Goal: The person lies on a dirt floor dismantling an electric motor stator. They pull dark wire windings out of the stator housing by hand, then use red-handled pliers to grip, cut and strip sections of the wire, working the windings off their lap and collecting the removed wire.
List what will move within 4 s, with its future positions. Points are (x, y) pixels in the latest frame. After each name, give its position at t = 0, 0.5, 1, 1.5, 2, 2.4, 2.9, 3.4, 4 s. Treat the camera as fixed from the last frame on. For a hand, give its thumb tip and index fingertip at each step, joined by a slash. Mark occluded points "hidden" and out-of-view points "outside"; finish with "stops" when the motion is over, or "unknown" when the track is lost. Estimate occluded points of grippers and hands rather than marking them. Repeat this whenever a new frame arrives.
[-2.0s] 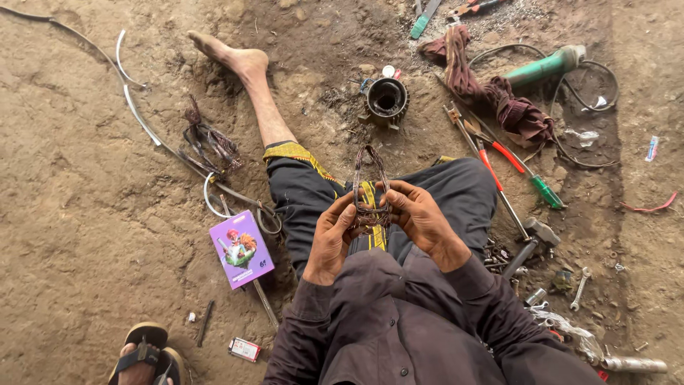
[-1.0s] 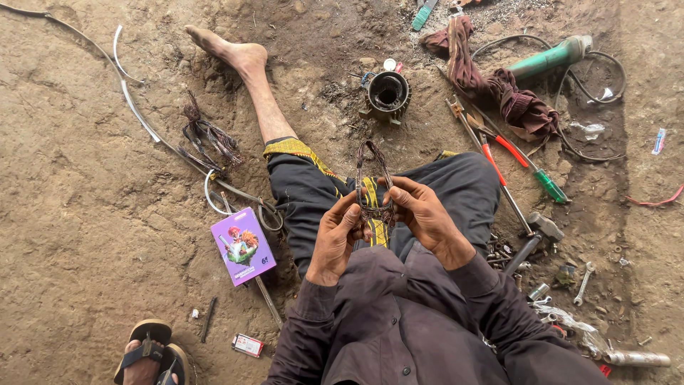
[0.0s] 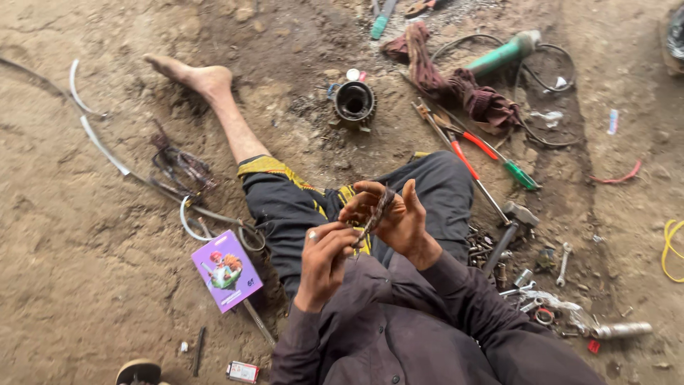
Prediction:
dark copper wire coil: (373, 217) (382, 226) (362, 227) (362, 224) (335, 210) (320, 198) (286, 177) (308, 172) (308, 181)
red-handled cutting snips: (453, 137) (453, 137) (453, 137) (453, 137) (453, 137) (453, 137) (458, 134) (453, 196) (377, 232)
left hand: (352, 245)/(356, 243) (357, 256)/(357, 247) (337, 245)/(355, 250) (342, 243)/(360, 249) (331, 235)/(336, 227) (314, 214)/(319, 209) (292, 188)/(300, 183) (301, 188)/(309, 182) (301, 197)/(308, 191)
right hand: (416, 179)/(356, 183) (418, 183)/(362, 199) (396, 175)/(354, 191) (376, 167)/(358, 198) (380, 143)/(374, 132) (439, 137)/(451, 139) (445, 128)/(456, 143) (459, 229)/(432, 200) (387, 269)/(370, 248)

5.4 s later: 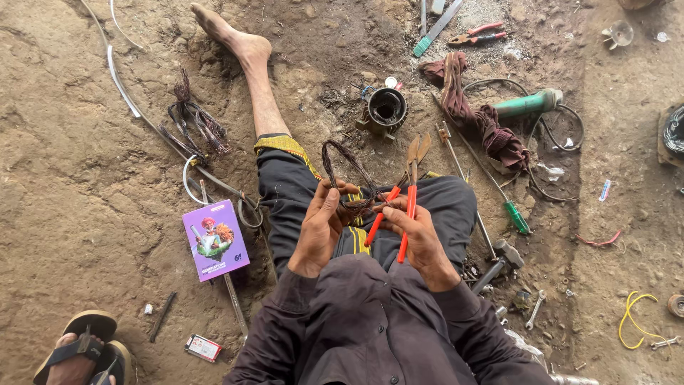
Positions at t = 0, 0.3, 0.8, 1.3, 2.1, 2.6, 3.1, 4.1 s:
dark copper wire coil: (348, 179) (353, 180) (351, 177) (326, 158) (334, 162) (333, 156) (338, 160) (359, 196)
red-handled cutting snips: (406, 187) (407, 191) (410, 187) (404, 243) (388, 189) (391, 250) (377, 245) (371, 251)
left hand: (333, 192)/(343, 186) (333, 190)/(346, 185) (340, 193)/(352, 191) (317, 178)/(328, 175) (322, 185)/(333, 180) (322, 178)/(332, 174) (328, 182)/(332, 176) (346, 206)/(349, 198)
right hand: (389, 211)/(381, 207) (390, 213)/(381, 208) (399, 212)/(388, 205) (406, 284)/(393, 278) (384, 223)/(379, 198) (399, 291)/(391, 288) (379, 276)/(371, 272) (375, 304)/(364, 263)

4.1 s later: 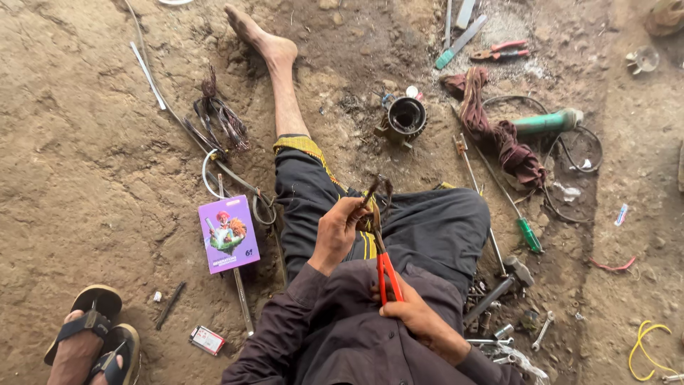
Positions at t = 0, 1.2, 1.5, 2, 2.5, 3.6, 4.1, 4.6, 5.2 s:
dark copper wire coil: (376, 200) (371, 205) (376, 209) (391, 183) (372, 178) (352, 187) (365, 198) stops
red-handled cutting snips: (383, 256) (378, 251) (381, 249) (381, 233) (378, 224) (372, 238) (378, 252) (382, 256) (385, 252)
left hand: (363, 209)/(366, 201) (357, 215)/(361, 206) (366, 217)/(368, 210) (370, 220)/(339, 188) (366, 176)/(365, 159) (346, 168)/(354, 170) (359, 182)/(359, 188) (354, 185)/(359, 184) (360, 184)/(359, 187)
right hand: (383, 309)/(375, 268) (375, 298)/(370, 269) (368, 287)/(367, 261) (373, 272)/(372, 242) (374, 261)/(374, 224) (372, 267)/(368, 251) (382, 284)/(372, 263) (381, 283)/(377, 257) (388, 275)/(382, 257)

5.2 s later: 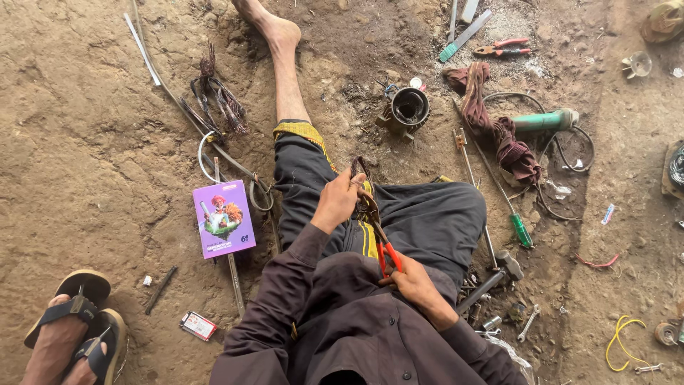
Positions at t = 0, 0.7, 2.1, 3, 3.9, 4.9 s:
dark copper wire coil: (362, 189) (363, 162) (392, 138) hidden hidden (281, 189)
red-handled cutting snips: (383, 242) (386, 213) (395, 203) (408, 213) (492, 162) (311, 226)
left hand: (362, 173)/(361, 176) (356, 166)/(346, 151) (376, 202)/(380, 226) (376, 201)/(381, 200) (358, 120)/(352, 118) (279, 177)/(257, 179)
right hand: (385, 265)/(379, 247) (379, 230)/(371, 237) (368, 211)/(364, 226) (383, 231)/(381, 242) (455, 253)/(453, 232) (373, 273)/(357, 264)

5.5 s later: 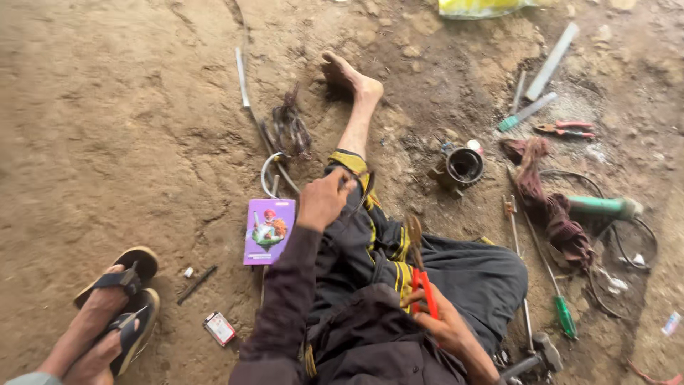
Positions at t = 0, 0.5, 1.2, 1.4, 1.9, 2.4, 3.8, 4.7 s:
dark copper wire coil: (358, 190) (369, 183) (408, 201) (409, 205) (402, 203) (405, 205) (387, 217) (393, 214)
red-handled cutting snips: (420, 272) (447, 274) (512, 264) stops
left hand: (357, 182)/(347, 178) (368, 172)/(370, 174) (391, 204)/(396, 201) (396, 214)/(401, 206) (404, 242)/(405, 235) (402, 240)/(406, 235) (404, 238)/(407, 236) (407, 237)/(409, 238)
right hand: (419, 319)/(408, 306) (442, 314)/(430, 307) (459, 273)/(457, 250) (413, 239)/(408, 232) (414, 240)/(411, 234) (421, 242)/(417, 233) (423, 245)/(419, 237) (427, 242)/(428, 239)

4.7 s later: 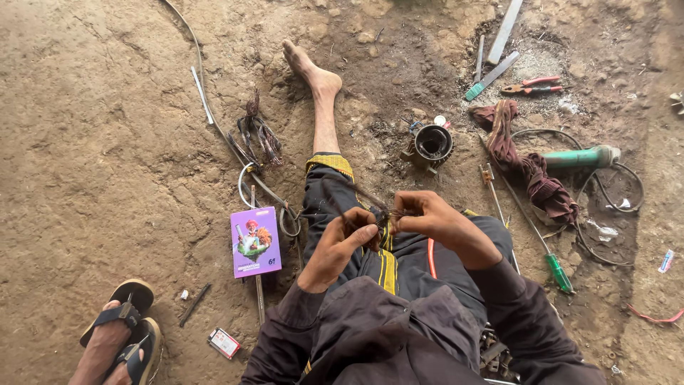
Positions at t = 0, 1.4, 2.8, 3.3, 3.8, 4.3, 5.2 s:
dark copper wire coil: (356, 205) (347, 204) (351, 192) (355, 189) (361, 179) (320, 128) (303, 122)
red-handled cutting snips: (433, 242) (433, 242) (433, 242) (433, 242) (433, 242) (438, 238) (438, 212)
left hand: (370, 226)/(374, 226) (369, 225)/(372, 222) (368, 224)/(372, 215) (370, 223)/(375, 222) (355, 205)/(364, 206) (320, 152)/(327, 145) (295, 146)/(309, 148)
right hand: (393, 227)/(396, 223) (380, 228)/(377, 226) (388, 212)/(386, 200) (394, 201)/(388, 191) (391, 204)/(386, 188) (416, 254)/(444, 235) (447, 235)/(436, 227)

